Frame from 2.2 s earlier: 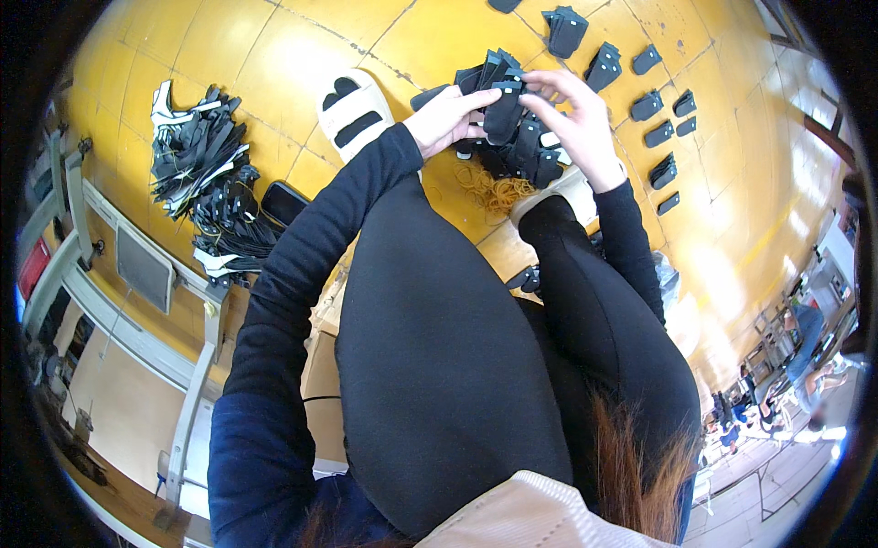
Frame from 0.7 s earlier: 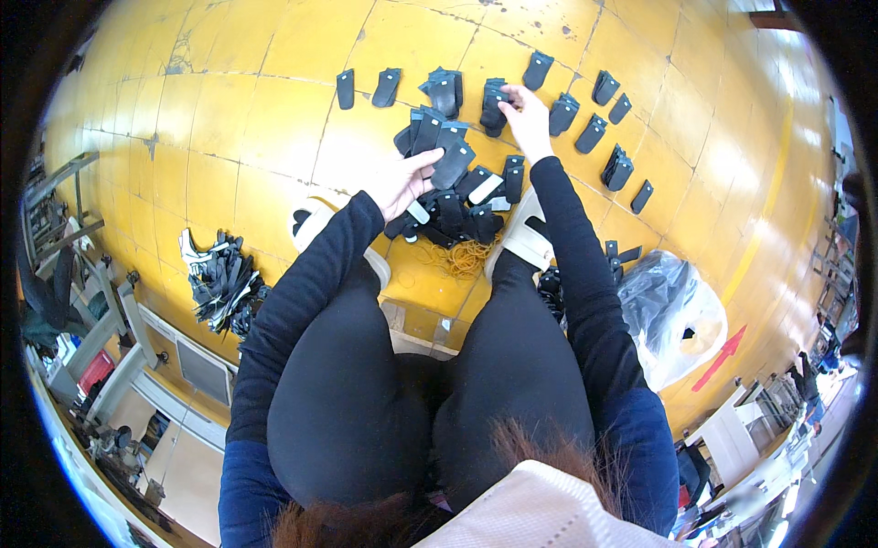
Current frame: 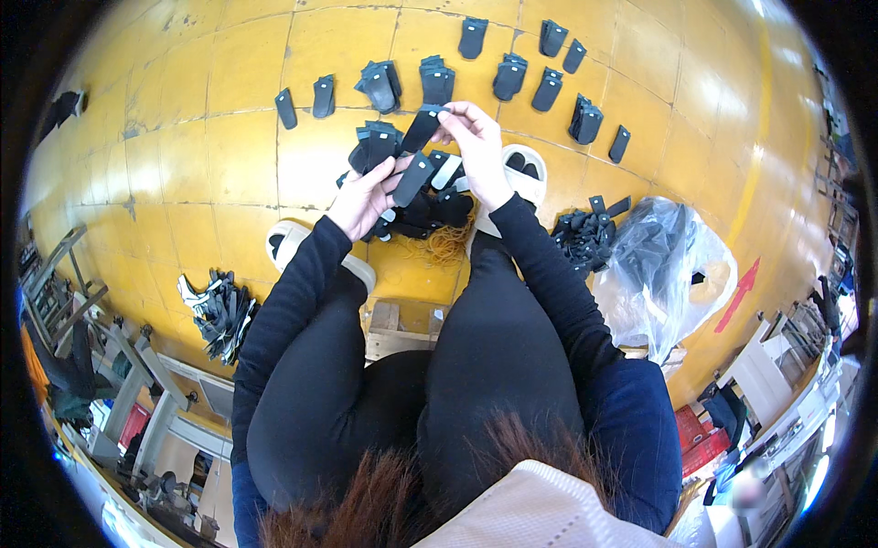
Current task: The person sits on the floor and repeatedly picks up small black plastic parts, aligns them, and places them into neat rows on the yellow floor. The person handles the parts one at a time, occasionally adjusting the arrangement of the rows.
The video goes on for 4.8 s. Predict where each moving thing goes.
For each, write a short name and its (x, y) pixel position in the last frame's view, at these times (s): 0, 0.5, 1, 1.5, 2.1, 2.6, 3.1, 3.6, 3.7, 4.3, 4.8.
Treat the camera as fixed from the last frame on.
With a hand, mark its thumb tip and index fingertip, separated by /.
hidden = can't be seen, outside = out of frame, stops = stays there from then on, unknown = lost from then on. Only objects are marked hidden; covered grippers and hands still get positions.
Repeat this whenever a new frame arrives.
stack of black tabs: (376, 148) (375, 162) (374, 165) (380, 164) (374, 155) (367, 156) (395, 219) (402, 198) (390, 189) (381, 178) (388, 187)
black tab with label: (421, 129) (537, 97) (525, 94) (590, 127) (589, 125) (589, 125) (589, 125) (589, 125) (589, 125) hidden hidden
black tab with label: (413, 179) (409, 192) (407, 193) (411, 196) (411, 180) (471, 144) (399, 208) (516, 126) (607, 132) (620, 143) (620, 143)
left hand: (387, 159)/(401, 150) (385, 174)/(396, 164) (383, 175)/(398, 165) (386, 178)/(398, 165) (383, 167)/(396, 152) (386, 174)/(394, 156) (393, 216)/(405, 194) (400, 199)/(418, 189) (391, 191)/(408, 178) (379, 181)/(390, 171) (389, 185)/(401, 176)
right hand: (443, 117)/(440, 113) (544, 97)/(550, 91) (537, 97)/(543, 89) (599, 129)/(604, 124) (430, 170)/(426, 159) (484, 137)/(480, 130) (400, 216)/(404, 212) (531, 130)/(528, 119) (611, 131)/(615, 125) (583, 70)/(593, 74) (563, 56)/(586, 55)

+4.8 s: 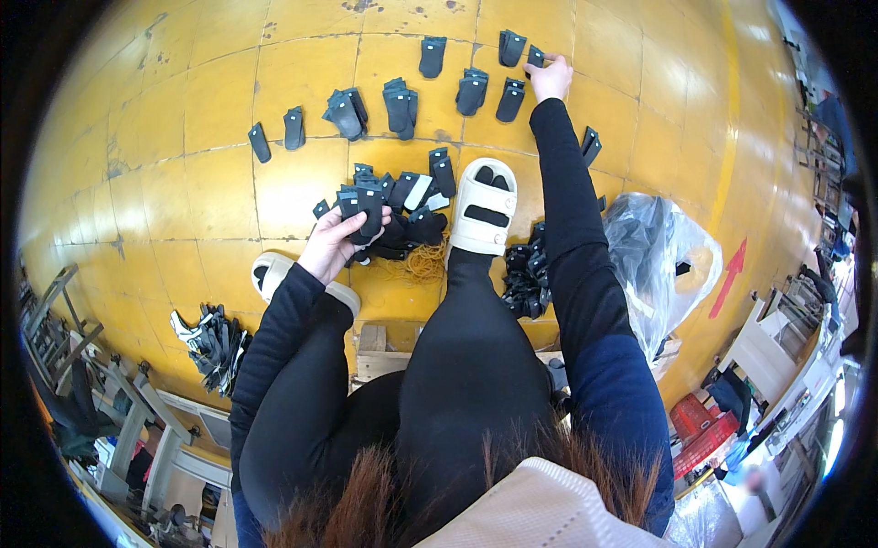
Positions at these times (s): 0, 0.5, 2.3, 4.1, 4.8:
stack of black tabs: (361, 212) (360, 212) hidden (136, 240) hidden
right hand: (525, 64)/(548, 60) (546, 63)/(555, 60) unknown

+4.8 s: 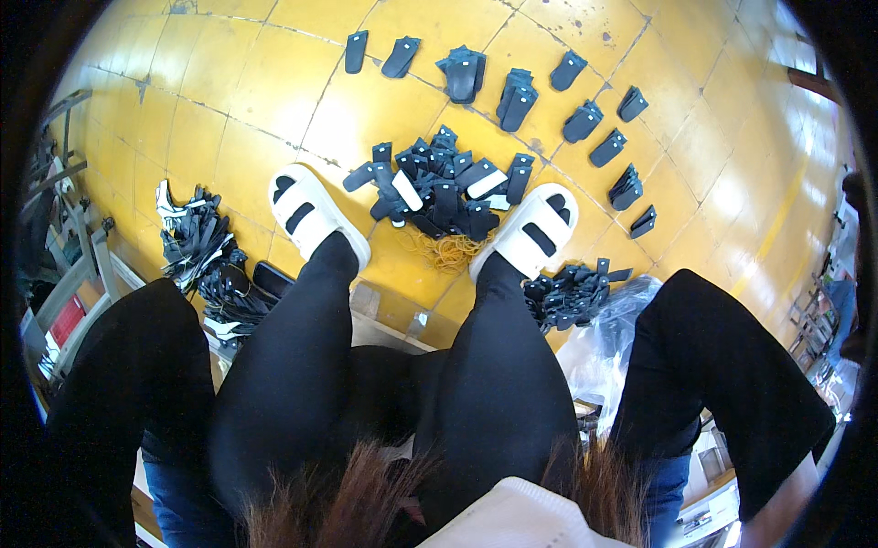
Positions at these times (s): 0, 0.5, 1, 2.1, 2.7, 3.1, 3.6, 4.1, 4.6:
stack of black tabs: hidden hidden (302, 24) (456, 143) (406, 130) (398, 126) (408, 127) (416, 138) (427, 145)
black tab with label: hidden hidden hidden (490, 153) (445, 130) (455, 82) (464, 76) stops
black tab with label: hidden hidden hidden hidden hidden hidden (420, 129) (563, 125) (627, 195)

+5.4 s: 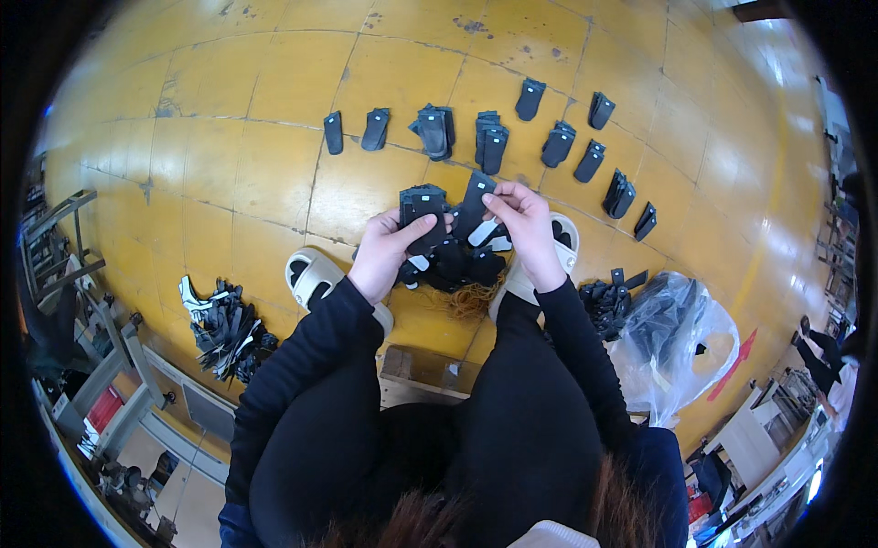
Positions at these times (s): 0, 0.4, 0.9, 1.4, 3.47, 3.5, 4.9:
stack of black tabs: (423, 218) (433, 223) (429, 223) (414, 220) (349, 344) (353, 341) (413, 240)
black tab with label: (475, 204) (538, 173) (631, 143) (635, 170) hidden hidden hidden
left hand: (431, 217)/(441, 211) (428, 221)/(446, 212) (428, 223)/(443, 216) (417, 223)/(428, 212) (341, 351)/(353, 314) (345, 351)/(356, 312) (404, 240)/(420, 226)
right hand: (488, 199)/(489, 197) (549, 181)/(552, 170) (634, 148)/(637, 140) (632, 179)/(639, 172) (528, 200)/(526, 176) (507, 202)/(505, 177) (459, 197)/(457, 195)

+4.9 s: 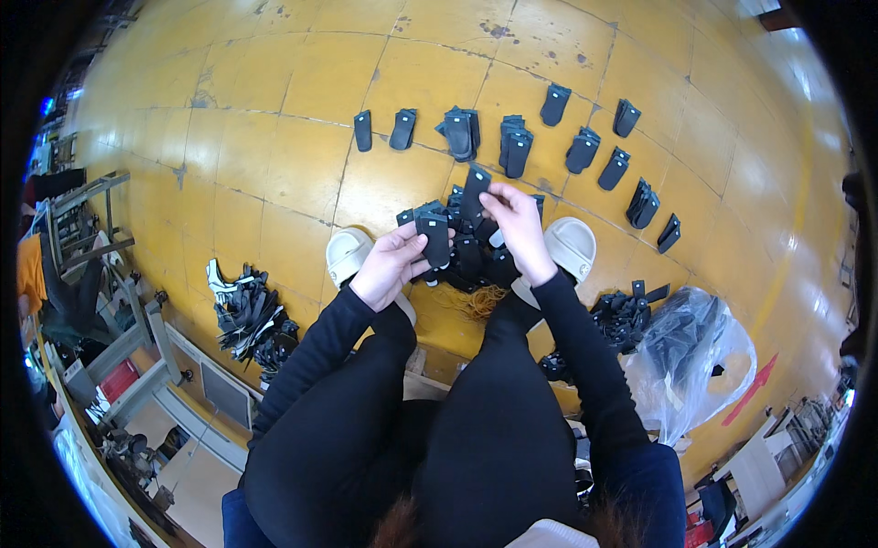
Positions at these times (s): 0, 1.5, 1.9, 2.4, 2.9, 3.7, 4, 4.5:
black tab with label: (475, 193) (582, 149) stops
left hand: (424, 236)/(440, 224) (423, 243)/(429, 223) (415, 238)/(427, 229) (409, 240)/(418, 233) (400, 237)/(410, 227) (416, 239)/(416, 222) (417, 239)/(419, 223) (414, 239)/(413, 221)
right hand: (482, 198)/(480, 196) (589, 137)/(592, 127) (447, 243)/(452, 232) (447, 250)/(447, 239) (441, 241)/(448, 237) (444, 237)/(446, 229) (449, 238)/(449, 232) (443, 239)/(441, 227)

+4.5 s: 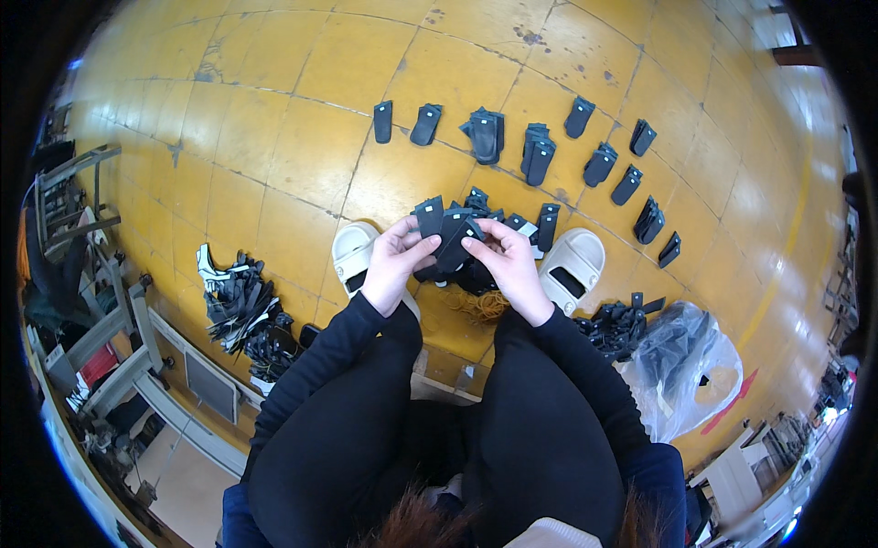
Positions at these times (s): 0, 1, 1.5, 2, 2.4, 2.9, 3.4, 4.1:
stack of black tabs: (449, 236) (459, 240) (462, 238) (402, 214) (442, 265) (437, 266) (445, 264) (449, 262)
left hand: (436, 240)/(434, 220) (450, 274)/(447, 223) (450, 267)/(448, 223) (399, 227)/(397, 213) (433, 285)/(437, 268) (429, 276)/(428, 255) (433, 281)/(441, 258) (447, 277)/(466, 241)
right hand: (466, 242)/(463, 229) (476, 229)/(473, 223) (489, 215)/(481, 213) (513, 214)/(507, 205) (491, 223)/(490, 206) (469, 227)/(475, 214) (479, 213)/(481, 204) (456, 242)/(445, 224)

